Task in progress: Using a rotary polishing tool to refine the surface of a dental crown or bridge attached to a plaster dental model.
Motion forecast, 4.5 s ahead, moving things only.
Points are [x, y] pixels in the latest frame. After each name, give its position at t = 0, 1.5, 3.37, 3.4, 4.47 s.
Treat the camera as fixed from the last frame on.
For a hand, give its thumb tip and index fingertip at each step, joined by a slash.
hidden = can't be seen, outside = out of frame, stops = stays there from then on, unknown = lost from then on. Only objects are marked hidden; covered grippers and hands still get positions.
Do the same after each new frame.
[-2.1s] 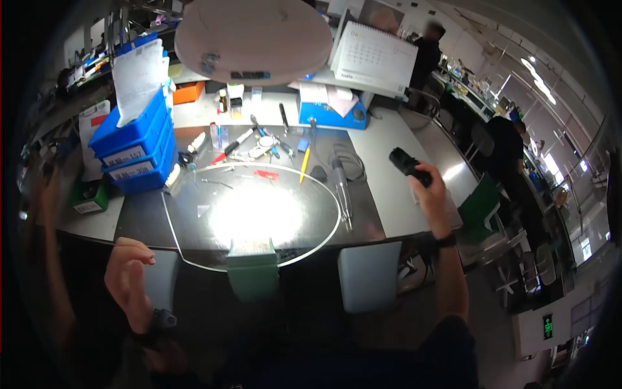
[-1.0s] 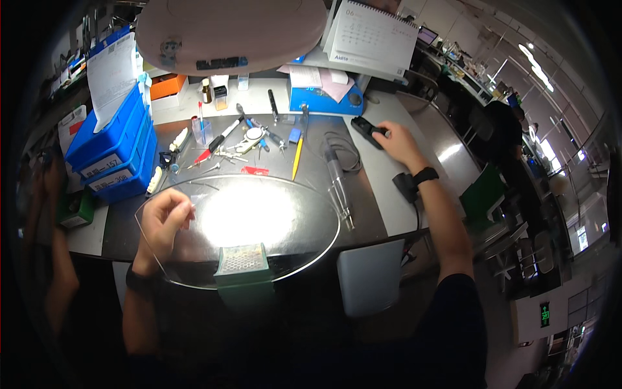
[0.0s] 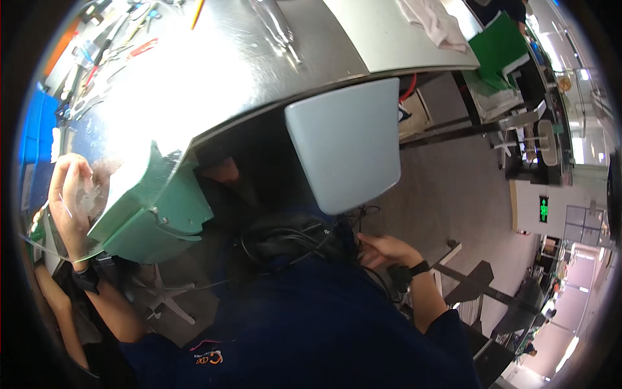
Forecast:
left hand: [75, 164]/[80, 171] [71, 155]/[77, 151] [43, 262]/[49, 254] [43, 259]/[48, 253] [68, 152]/[58, 154]
right hand: [363, 229]/[355, 241] outside/[301, 13] [168, 308]/[154, 283] [168, 308]/[155, 284] [226, 13]/[222, 36]

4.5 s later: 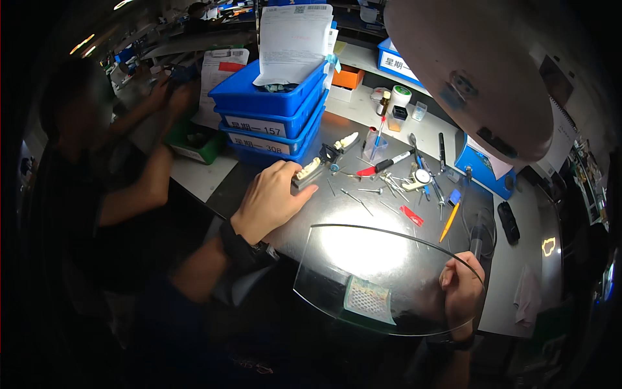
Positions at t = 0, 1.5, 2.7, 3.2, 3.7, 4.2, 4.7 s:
hinged articulator with plaster dental model: [327, 159] [387, 245] stops
left hand: [310, 185]/[299, 168] [324, 219]/[324, 208] [279, 235]/[280, 230] [297, 257]/[294, 257] [305, 267]/[301, 265] [302, 255]/[296, 256] [310, 262]/[302, 260]
right hand: [460, 255]/[449, 264] [491, 363]/[487, 338] [267, 332]/[282, 307] [218, 341]/[234, 354] [222, 330]/[244, 347] [237, 330]/[252, 341] [233, 341]/[246, 348]

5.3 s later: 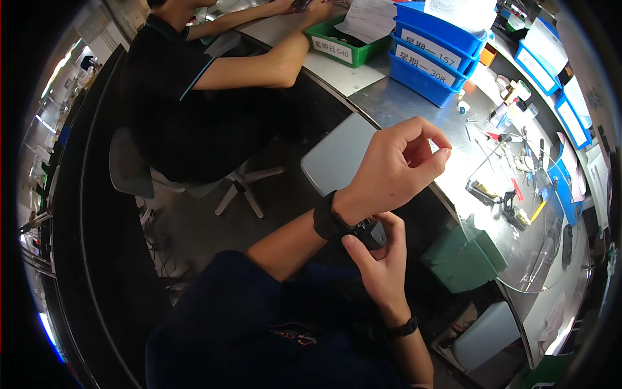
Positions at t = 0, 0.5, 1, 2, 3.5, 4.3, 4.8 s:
hinged articulator with plaster dental model: [502, 201] [502, 201] [502, 201] [502, 201] [549, 186] [564, 164] [566, 165]
left hand: [443, 157]/[442, 150] [435, 143]/[435, 139] [422, 359]/[458, 310] [448, 181]/[450, 168] [523, 202]/[542, 188] [544, 176]/[558, 159] [549, 184]/[563, 166]
right hand: [350, 235]/[371, 223] [351, 241]/[366, 217] [512, 252]/[511, 237] [551, 246]/[547, 245] [557, 197]/[553, 179] [579, 179]/[574, 172] [583, 180]/[576, 178]

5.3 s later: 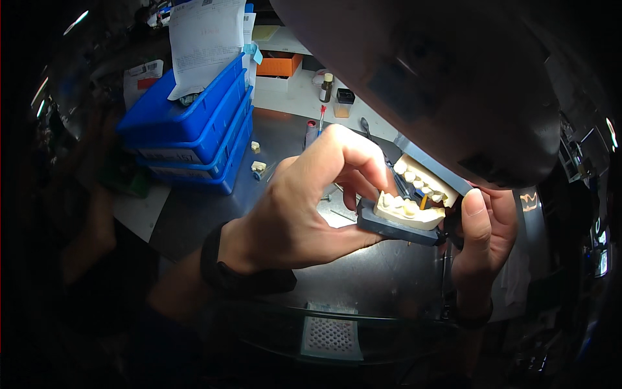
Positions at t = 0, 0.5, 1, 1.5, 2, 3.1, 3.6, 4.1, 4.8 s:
hinged articulator with plaster dental model: [418, 197] [414, 195] [415, 198] [422, 206] [423, 203] [425, 216] [420, 204] [419, 200] [427, 218]
left hand: [392, 232]/[393, 184] [380, 232]/[369, 174] [384, 240]/[375, 159] [380, 232]/[366, 175] [379, 240]/[372, 173] [377, 250]/[372, 177] [371, 244]/[382, 155] [379, 246]/[391, 151] [384, 242]/[418, 166]
right hand: [470, 199]/[459, 184] [400, 245]/[453, 177] [403, 251]/[460, 182] [392, 283]/[476, 182] [399, 271]/[471, 191] [415, 287]/[495, 202] [394, 267]/[476, 182] [408, 248]/[469, 176] [405, 253]/[473, 193]

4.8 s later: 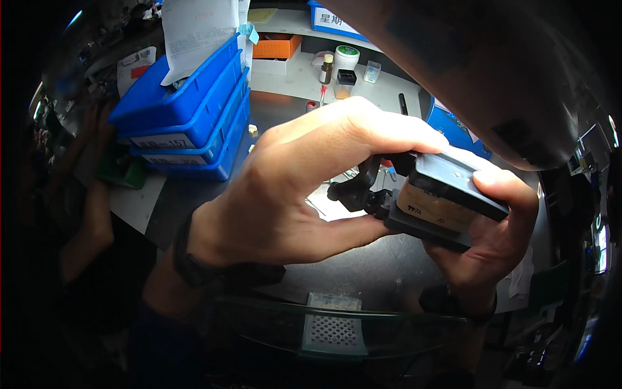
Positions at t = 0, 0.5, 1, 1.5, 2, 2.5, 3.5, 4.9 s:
hinged articulator with plaster dental model: [437, 201] [435, 210] [430, 189] [399, 205] [429, 187] [432, 183] [433, 198] [433, 199]
left hand: [390, 228]/[428, 145] [377, 224]/[428, 160] [364, 193]/[395, 128] [384, 255]/[410, 147] [371, 235]/[393, 119] [372, 225]/[392, 118] [369, 223]/[400, 144] [372, 226]/[407, 140]
right hand: [412, 240]/[485, 176] [406, 251]/[498, 184] [413, 230]/[474, 170] [401, 235]/[459, 161] [418, 238]/[484, 154] [428, 233]/[494, 150] [426, 250]/[490, 161] [424, 256]/[493, 164]

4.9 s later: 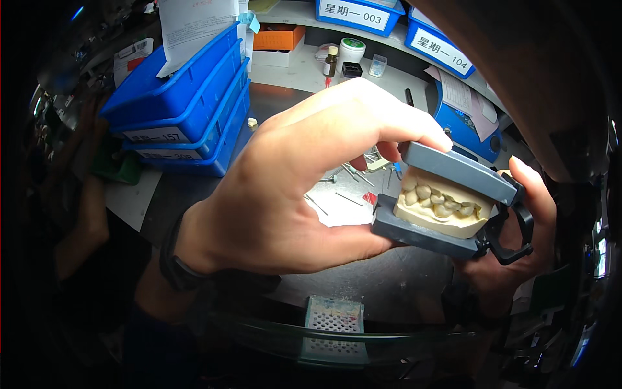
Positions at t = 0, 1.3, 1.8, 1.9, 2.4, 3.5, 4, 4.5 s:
hinged articulator with plaster dental model: [445, 202] [356, 247] [346, 254] [352, 254] [359, 261] stops
gray rotary polishing handpiece: hidden [474, 248] [474, 248] [474, 248] [486, 235] [495, 196] [480, 189] [497, 200]
small polishing bur: hidden hidden hidden [455, 300] hidden [381, 166] [201, 255] hidden
left hand: [380, 233]/[425, 138] [339, 273]/[354, 204] [293, 256]/[299, 242] [298, 256]/[305, 242] [312, 215]/[325, 198] [363, 168]/[363, 159] [238, 221]/[235, 209] [230, 230]/[231, 208]
right hand: [433, 264]/[511, 169] [377, 260]/[393, 234] [455, 260]/[460, 244] [485, 242]/[483, 239] [480, 222]/[474, 232] [512, 162]/[484, 165] [520, 164]/[491, 163] [513, 167]/[487, 169]

